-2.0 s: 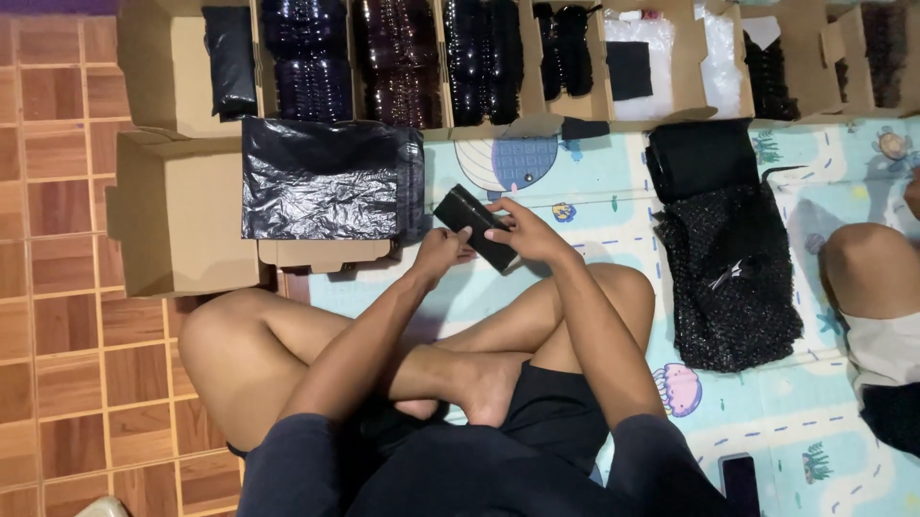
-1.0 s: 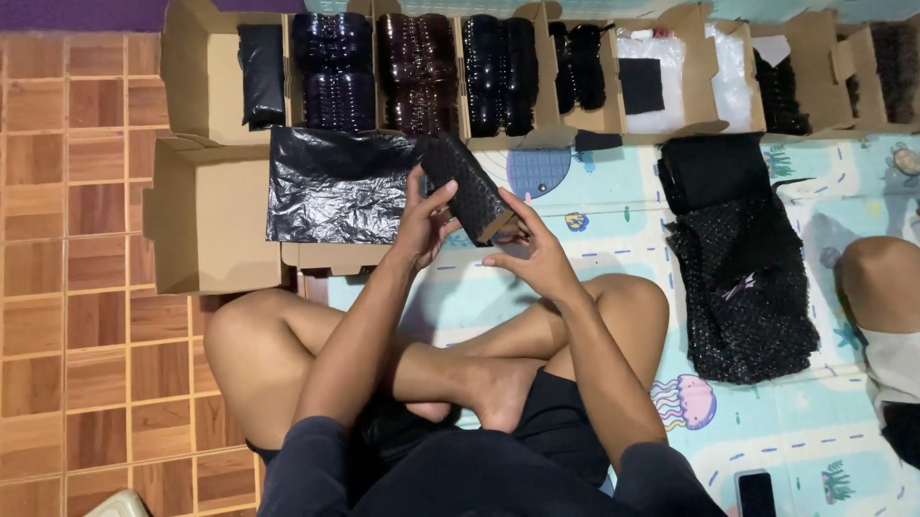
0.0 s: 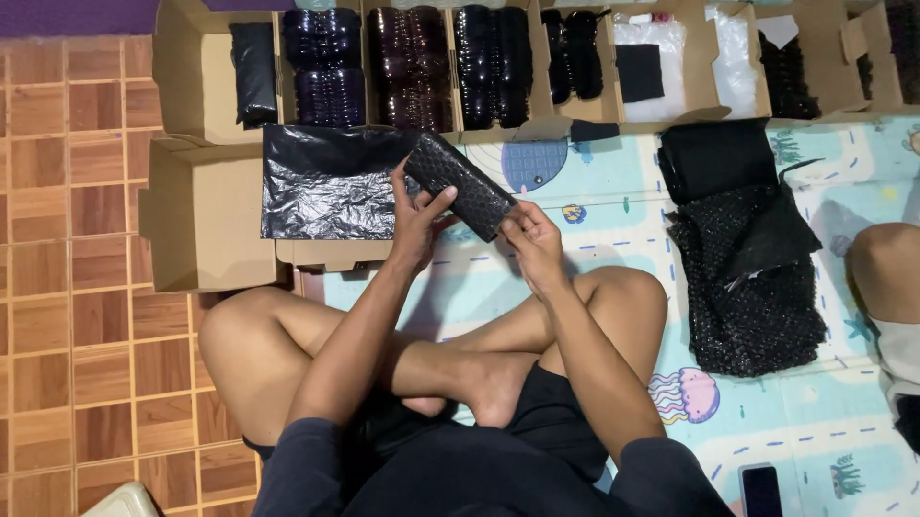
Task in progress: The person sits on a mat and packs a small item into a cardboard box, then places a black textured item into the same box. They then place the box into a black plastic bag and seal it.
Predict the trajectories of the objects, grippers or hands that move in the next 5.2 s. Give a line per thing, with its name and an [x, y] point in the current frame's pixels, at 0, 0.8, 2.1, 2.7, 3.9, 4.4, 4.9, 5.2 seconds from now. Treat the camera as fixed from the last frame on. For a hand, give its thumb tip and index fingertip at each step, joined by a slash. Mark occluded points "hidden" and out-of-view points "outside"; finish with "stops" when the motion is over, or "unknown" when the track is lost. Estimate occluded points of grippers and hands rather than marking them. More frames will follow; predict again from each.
small box wrapped in black bubble wrap: [460, 187] [451, 183] [457, 193] [461, 189] [480, 177] [450, 190] [433, 183] [434, 186]
left hand: [456, 188]/[412, 155] [441, 181]/[397, 153] [456, 196]/[414, 149] [462, 192]/[413, 158] [385, 181]/[394, 178] [441, 183]/[435, 186] [412, 169]/[389, 156] [413, 168]/[392, 159]
right hand: [504, 221]/[507, 204] [501, 214]/[503, 202] [503, 229]/[509, 191] [494, 207]/[502, 180] [526, 187]/[521, 173] [493, 204]/[490, 186] [509, 201]/[497, 178] [487, 219]/[497, 176]

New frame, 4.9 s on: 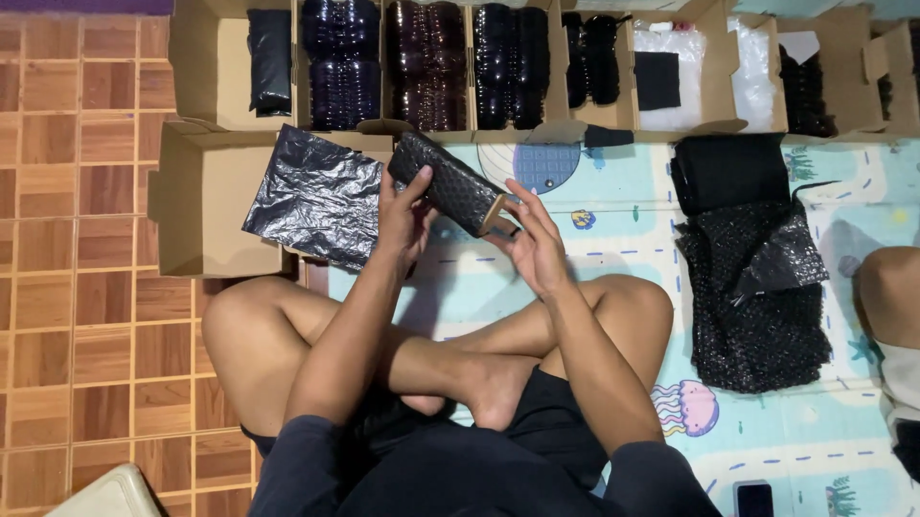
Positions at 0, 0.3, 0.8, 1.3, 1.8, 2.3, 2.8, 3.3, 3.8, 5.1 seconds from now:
small box wrapped in black bubble wrap: [447, 184] [448, 187] [452, 188] [459, 188] [460, 189] [460, 188] [460, 188] [494, 180] [499, 179] [472, 201]
black plastic mailer bag: [331, 200] [331, 200] [331, 200] [331, 200] [331, 200] [331, 200] [331, 200] [331, 200] [344, 203] [363, 184]
left hand: [427, 169]/[404, 154] [429, 168]/[407, 157] [440, 171]/[411, 153] [451, 178]/[410, 154] [449, 175]/[412, 152] [452, 173]/[411, 146] [455, 179]/[408, 150] [390, 160]/[381, 153] [399, 234]/[379, 215] [423, 194]/[418, 197]
right hand: [523, 206]/[512, 182] [500, 223]/[513, 180] [502, 223]/[506, 192] [509, 210]/[509, 190] [513, 211]/[509, 182] [509, 214]/[508, 188] [500, 210]/[509, 186] [528, 201]/[539, 185] [530, 197]/[542, 184] [494, 217]/[507, 195]

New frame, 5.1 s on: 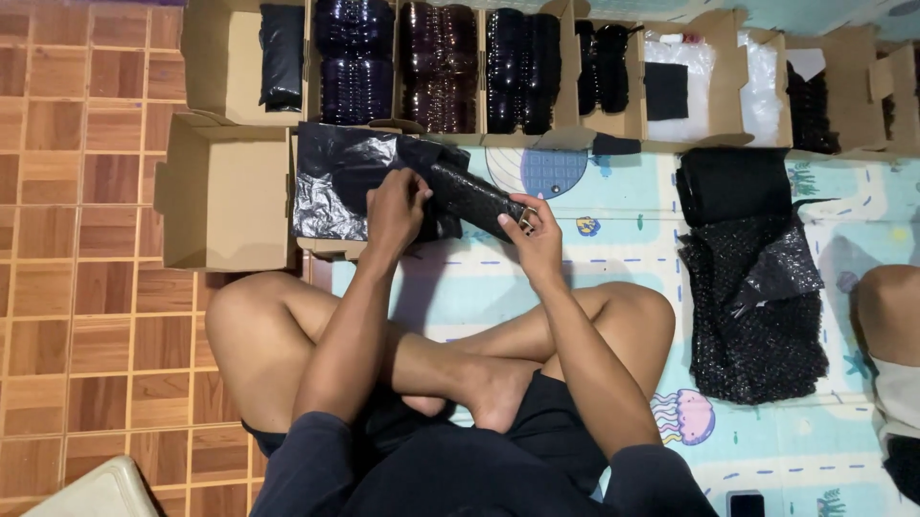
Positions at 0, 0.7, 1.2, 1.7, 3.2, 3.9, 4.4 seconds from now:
black plastic mailer bag: [372, 180] [408, 171] [441, 156] [463, 141] [443, 146] [461, 152] [473, 168]
left hand: [430, 192]/[424, 195] [465, 181]/[461, 183] [507, 217]/[504, 189] [447, 169]/[421, 148] [466, 177]/[441, 174] [460, 174]/[452, 170] [492, 207]/[471, 194]
right hand: [500, 217]/[513, 195] [521, 208]/[529, 193] [528, 209]/[535, 191] [534, 208]/[536, 193] [500, 221]/[508, 206] [509, 216]/[521, 200] [506, 223]/[518, 206]

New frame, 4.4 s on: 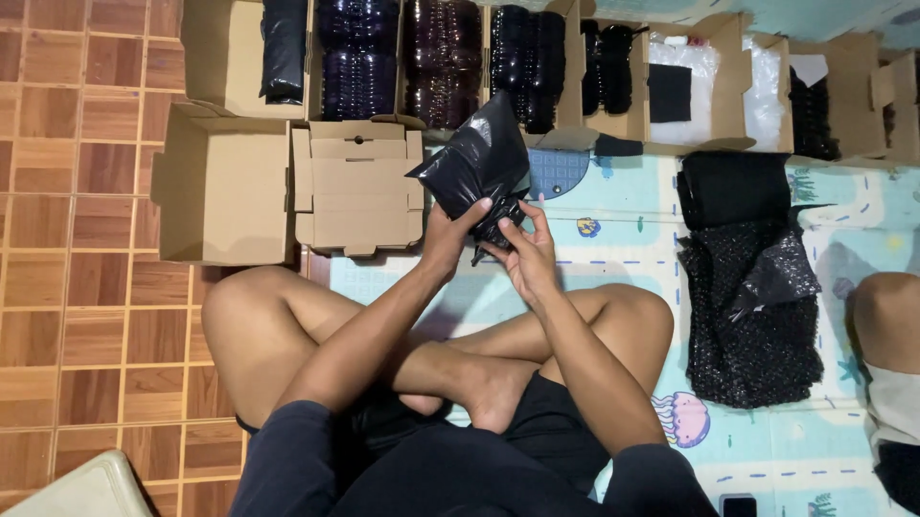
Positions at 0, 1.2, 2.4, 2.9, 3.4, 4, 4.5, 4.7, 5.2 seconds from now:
black plastic mailer bag: [474, 167] [454, 159] [441, 155] [465, 170] [475, 170] [542, 231] [549, 220] [536, 176] [533, 177]
left hand: [493, 206]/[471, 192] [454, 175]/[439, 167] [427, 163]/[415, 154] [447, 182]/[437, 163] [455, 196]/[447, 159] [503, 245]/[491, 175] [476, 193]/[483, 186] [446, 173]/[456, 168] [443, 167]/[453, 160]
right hand: [506, 223]/[518, 205] [507, 215]/[514, 187] [554, 212]/[540, 198] [533, 213]/[552, 227] [550, 208]/[550, 203] [583, 216]/[589, 215] [620, 205]/[617, 191] [719, 220]/[711, 208] [574, 241]/[578, 234]

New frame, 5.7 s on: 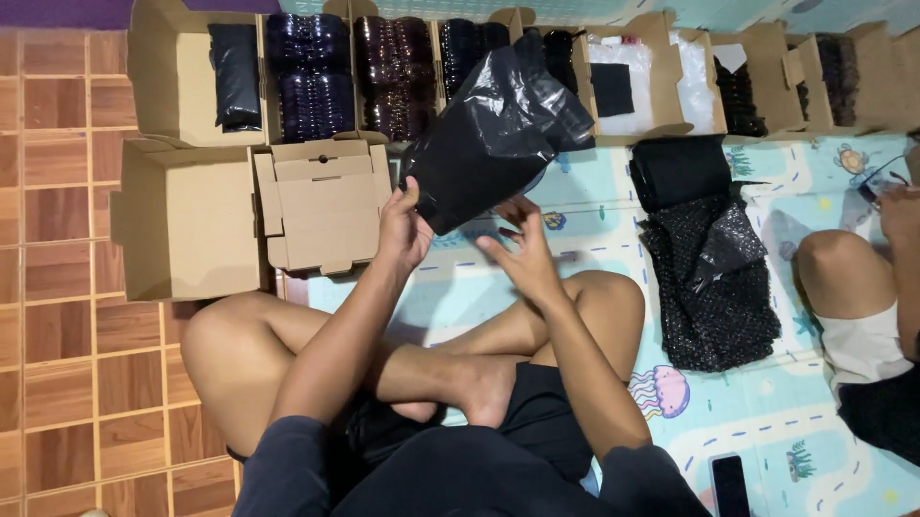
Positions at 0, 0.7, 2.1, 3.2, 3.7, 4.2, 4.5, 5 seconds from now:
black plastic mailer bag: [493, 135] [490, 190] [444, 210] [443, 214] [448, 220] [449, 230] stops
left hand: [411, 176]/[422, 170] [400, 172]/[450, 192] [448, 271]/[449, 213] [458, 280]/[448, 214] [443, 278]/[457, 208] [405, 217]/[398, 204] [407, 222]/[396, 206] [405, 208]/[392, 205]
right hand: [478, 241]/[513, 198] [509, 227]/[509, 214] [490, 254]/[494, 262] [484, 205]/[466, 192] [491, 198]/[492, 179] [484, 198]/[487, 199] [488, 196]/[487, 202] [488, 190]/[485, 198]

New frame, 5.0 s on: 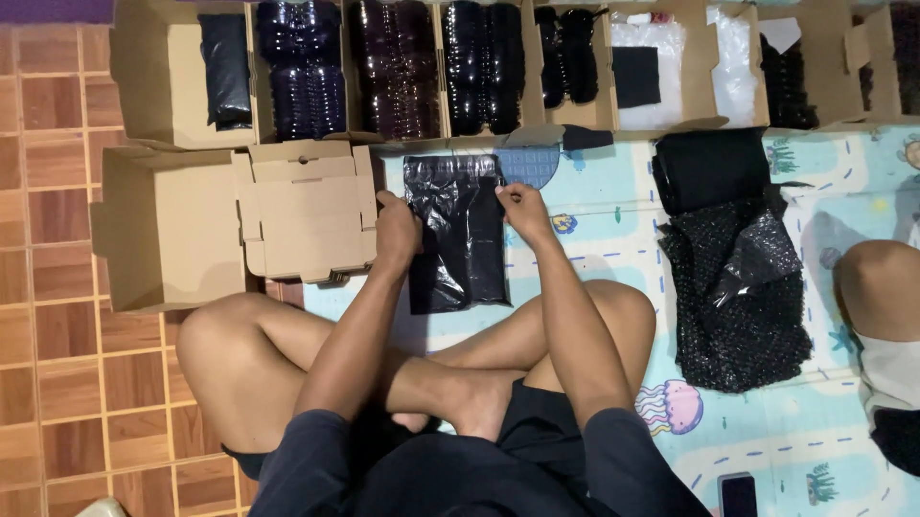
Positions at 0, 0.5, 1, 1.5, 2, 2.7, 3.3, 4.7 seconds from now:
black plastic mailer bag: [456, 233] [457, 231] [459, 229] [460, 228] [461, 230] [460, 254] [459, 260] [459, 250]
left hand: [410, 210]/[397, 207] [417, 203]/[394, 191] [436, 200]/[414, 198] [418, 198]/[413, 202] [413, 194]/[419, 190] [440, 209]/[425, 202] [434, 234]/[410, 212] [467, 300]/[488, 244]
right hand: [499, 189]/[497, 197] [501, 189]/[499, 193] [497, 189]/[496, 192] [501, 185]/[501, 186] [504, 183]/[503, 185] [503, 196]/[509, 191] [498, 214]/[499, 223] [517, 211]/[519, 227]

